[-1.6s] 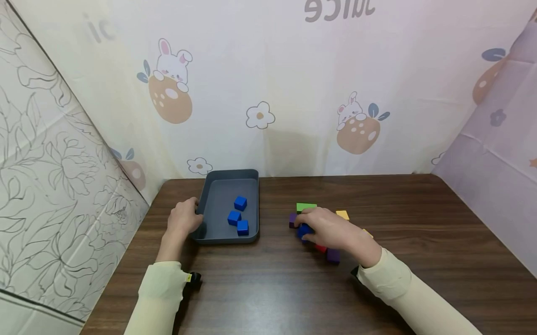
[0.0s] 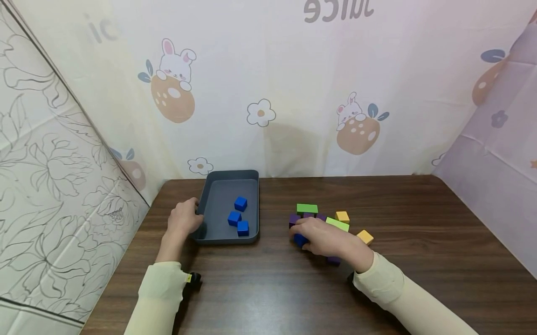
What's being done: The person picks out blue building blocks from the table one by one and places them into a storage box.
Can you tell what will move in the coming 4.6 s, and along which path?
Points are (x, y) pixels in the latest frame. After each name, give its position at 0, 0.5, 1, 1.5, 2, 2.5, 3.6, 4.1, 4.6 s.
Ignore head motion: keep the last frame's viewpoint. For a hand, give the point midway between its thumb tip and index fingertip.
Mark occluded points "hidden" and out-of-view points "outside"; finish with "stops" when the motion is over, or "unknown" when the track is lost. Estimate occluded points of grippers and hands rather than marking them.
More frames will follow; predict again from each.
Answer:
blue cube block: (300, 240) (300, 240) (300, 240) (297, 230) (282, 205) (258, 194) (222, 199) (219, 202) (217, 201)
right hand: (305, 244) (303, 247) (304, 247) (302, 236) (286, 212) (261, 200) (225, 204) stops

